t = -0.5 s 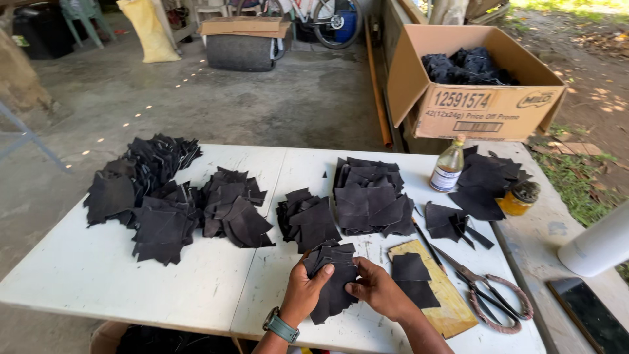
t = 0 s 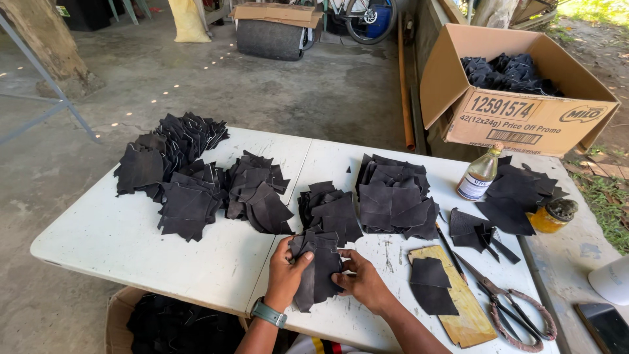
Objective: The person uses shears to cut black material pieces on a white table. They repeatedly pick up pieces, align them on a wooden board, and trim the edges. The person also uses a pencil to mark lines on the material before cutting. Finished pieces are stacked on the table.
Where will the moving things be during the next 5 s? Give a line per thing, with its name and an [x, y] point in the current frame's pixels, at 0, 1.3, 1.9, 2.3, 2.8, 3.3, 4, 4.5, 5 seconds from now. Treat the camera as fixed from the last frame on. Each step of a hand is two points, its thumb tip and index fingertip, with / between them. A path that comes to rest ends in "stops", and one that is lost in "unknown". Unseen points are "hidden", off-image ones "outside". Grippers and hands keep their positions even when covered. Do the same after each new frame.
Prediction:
stack of black material pieces: [316, 269] [360, 278] [366, 262] [389, 269] [422, 275] [422, 278] [445, 274] [431, 258] [445, 276]
left hand: [312, 254]/[304, 238] [330, 257]/[336, 257] [364, 256]/[363, 241] [366, 239]/[399, 243] [429, 288]/[433, 278] [416, 267]/[430, 274] [425, 254]/[443, 256] [414, 241]/[438, 250] [425, 261]/[431, 257]
right hand: [333, 277]/[337, 256] [361, 281]/[370, 254] [374, 280]/[397, 256] [400, 277]/[418, 266] [432, 291]/[463, 257] [449, 288]/[465, 284] [481, 289]/[480, 272] [526, 293]/[522, 281] [477, 285]/[478, 270]

